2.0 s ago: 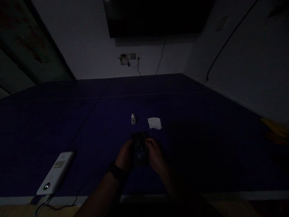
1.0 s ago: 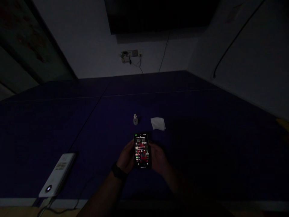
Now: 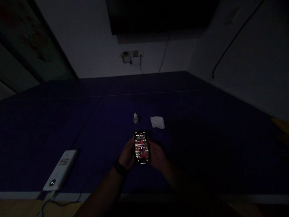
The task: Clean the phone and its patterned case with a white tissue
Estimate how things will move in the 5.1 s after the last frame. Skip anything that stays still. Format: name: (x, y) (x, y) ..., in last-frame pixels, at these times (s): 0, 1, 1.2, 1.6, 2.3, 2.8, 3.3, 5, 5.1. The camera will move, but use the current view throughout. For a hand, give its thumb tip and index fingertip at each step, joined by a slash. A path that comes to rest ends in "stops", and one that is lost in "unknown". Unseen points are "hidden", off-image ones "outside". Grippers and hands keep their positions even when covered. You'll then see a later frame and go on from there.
light blue smartphone: (142, 148) (140, 147) (139, 149) (139, 152) (138, 151) (141, 152) (139, 143) (134, 152) (135, 151)
dark patterned phone case: (142, 148) (140, 147) (139, 149) (139, 152) (138, 151) (141, 152) (139, 143) (136, 152) (136, 152)
left hand: (137, 139)/(142, 138) (135, 142)/(137, 140) (134, 145)/(138, 143) (137, 150)/(139, 149) (133, 153)/(137, 152) (132, 155)/(139, 153) (130, 137)/(131, 133) (129, 137)/(138, 145) (129, 137)/(138, 145)
right hand: (146, 140)/(141, 140) (145, 145)/(144, 141) (143, 143)/(139, 142) (139, 148)/(136, 149) (141, 152)/(139, 149) (149, 148)/(145, 149) (148, 149)/(144, 148) (140, 151)/(134, 151) (141, 152)/(135, 151)

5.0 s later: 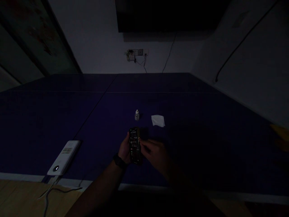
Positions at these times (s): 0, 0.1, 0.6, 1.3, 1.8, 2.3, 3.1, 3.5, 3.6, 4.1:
light blue smartphone: (135, 145) (135, 145) (141, 140) (140, 136) (139, 141) (137, 144) (140, 144) (139, 143) (139, 143) (143, 147)
dark patterned phone case: (136, 146) (136, 146) (141, 140) (140, 135) (139, 140) (137, 143) (139, 143) (139, 142) (139, 142) (142, 145)
left hand: (130, 132)/(138, 140) (130, 132)/(138, 140) (132, 131)/(137, 129) (140, 133)/(143, 131) (138, 139)/(140, 141) (138, 143)/(135, 146) (142, 146)/(138, 151) (142, 144)/(137, 151) (142, 145)/(138, 151) (142, 141)/(139, 146)
right hand: (140, 145)/(135, 145) (141, 145)/(135, 144) (149, 128)/(143, 129) (144, 134)/(138, 133) (141, 140)/(134, 141) (139, 144)/(136, 146) (144, 145)/(139, 149) (143, 143)/(141, 149) (144, 142)/(141, 150) (145, 148)/(144, 143)

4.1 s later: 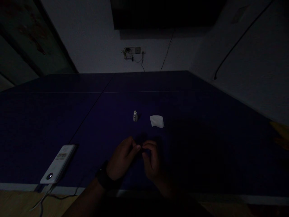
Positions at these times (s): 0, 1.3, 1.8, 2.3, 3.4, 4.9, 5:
light blue smartphone: (141, 151) (141, 155) (145, 143) stops
dark patterned phone case: (140, 149) (139, 142) (130, 142) (121, 142) (127, 139) (124, 142) (124, 142)
white tissue: (157, 121) (157, 121) (157, 121) (157, 121) (157, 121) (151, 115) (150, 115)
left hand: (140, 145)/(136, 151) (138, 135)/(135, 142) (132, 131)/(134, 135) (126, 139)/(123, 133) (133, 133)/(124, 131) (136, 112)/(136, 111) (136, 113)/(136, 111)
right hand: (143, 152)/(142, 147) (134, 157)/(147, 152) (152, 139)/(158, 129) unknown

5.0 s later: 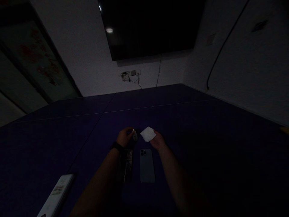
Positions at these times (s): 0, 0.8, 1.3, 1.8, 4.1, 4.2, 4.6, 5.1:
small white bottle cap: (134, 131) (140, 118) (143, 122) (146, 128) (145, 127) (144, 127) (139, 129) (129, 125)
left hand: (135, 132)/(135, 130) (140, 118)/(140, 120) (144, 123)/(144, 124) (147, 128)/(147, 129) (145, 127)/(145, 129) (144, 127)/(144, 128) (140, 129)/(139, 130) (130, 125)/(129, 127)

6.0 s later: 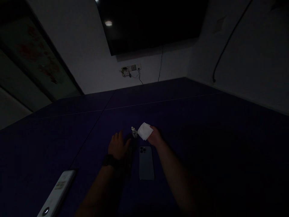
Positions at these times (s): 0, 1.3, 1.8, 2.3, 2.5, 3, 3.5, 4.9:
light blue smartphone: (146, 163) (143, 161) (142, 161) (140, 159) (141, 160) stops
white tissue: (145, 131) (138, 144) (136, 146) (145, 143) (150, 142) (134, 149) (134, 150) (138, 144)
left hand: (131, 140)/(123, 131) (134, 149)/(140, 147) (133, 150)/(140, 145) (132, 147)/(142, 147) (132, 147)/(143, 148) (133, 150)/(140, 147) (134, 148)/(141, 147) (135, 151)/(139, 153)
right hand: (149, 126)/(146, 125) (139, 155)/(131, 146) (139, 157)/(130, 147) unknown

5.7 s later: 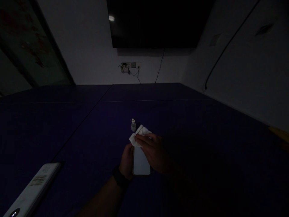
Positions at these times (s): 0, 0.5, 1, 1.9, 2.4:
white tissue: (140, 136) (140, 139) (137, 144) stops
right hand: (144, 146)/(134, 139) (144, 147)/(134, 142) (142, 154)/(132, 151) stops

